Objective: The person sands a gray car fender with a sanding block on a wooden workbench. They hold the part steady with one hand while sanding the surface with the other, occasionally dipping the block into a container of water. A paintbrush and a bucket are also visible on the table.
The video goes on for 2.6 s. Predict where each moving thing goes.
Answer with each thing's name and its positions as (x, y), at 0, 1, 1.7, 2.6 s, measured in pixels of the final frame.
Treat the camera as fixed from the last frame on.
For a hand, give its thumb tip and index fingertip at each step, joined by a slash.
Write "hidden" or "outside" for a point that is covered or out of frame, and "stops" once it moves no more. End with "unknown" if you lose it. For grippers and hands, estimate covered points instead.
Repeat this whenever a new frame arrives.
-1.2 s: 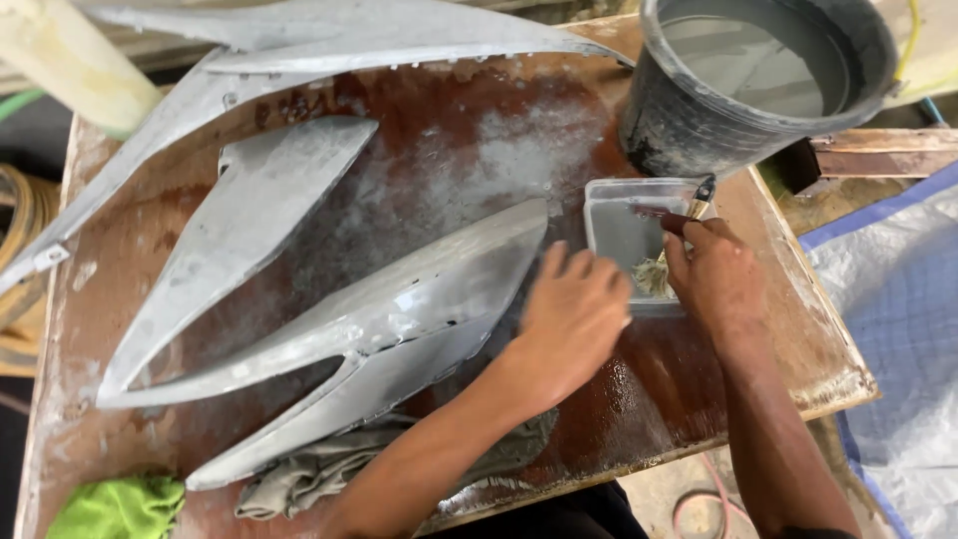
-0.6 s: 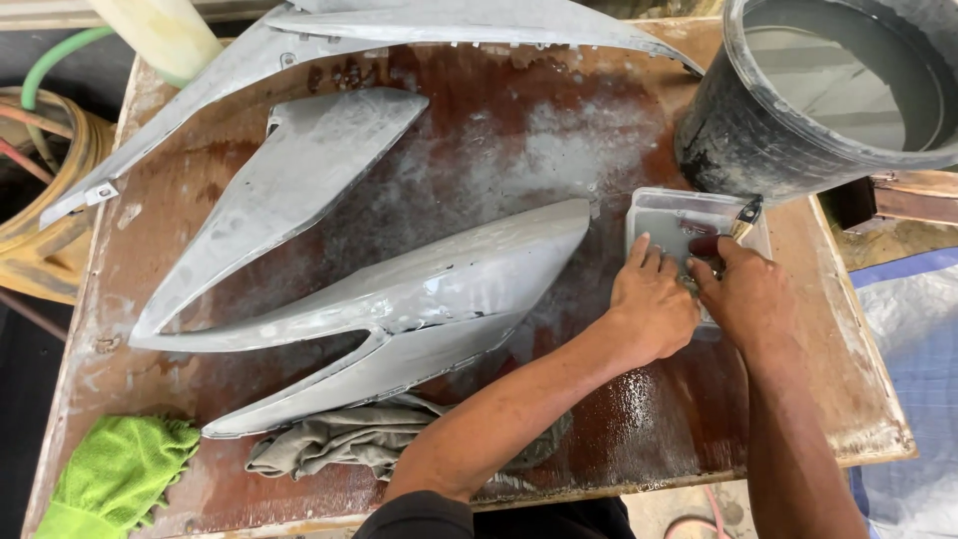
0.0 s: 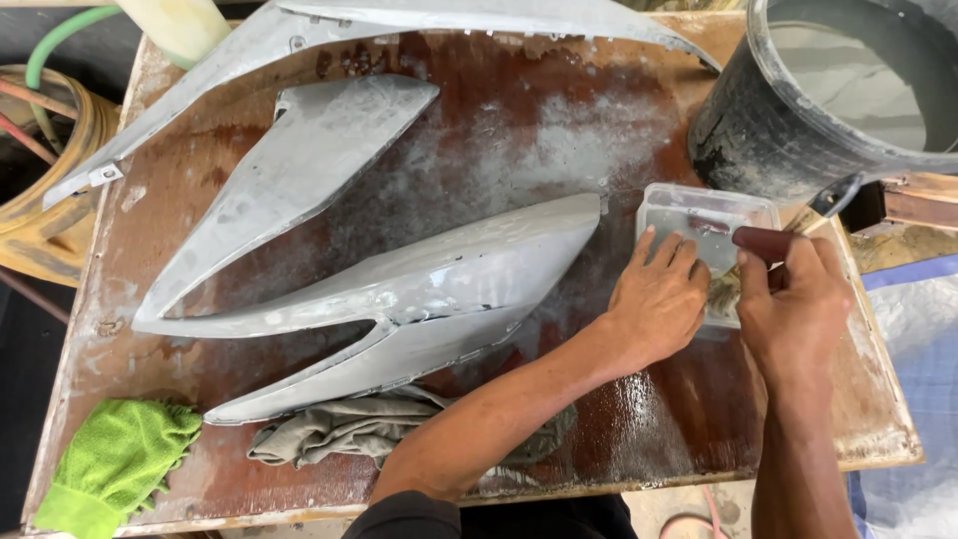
paintbrush with black-tipped wooden handle: (796, 226) (531, 168) (732, 172) (735, 217)
dark red sanding block: (763, 243) (521, 164) (700, 193) (674, 238)
left hand: (694, 307)/(691, 275) (465, 302)/(423, 239) (548, 274)/(519, 211) (475, 294)/(434, 225)
right hand: (748, 257)/(748, 241) (510, 183)/(513, 162) (684, 214)/(699, 211) (667, 261)/(651, 253)

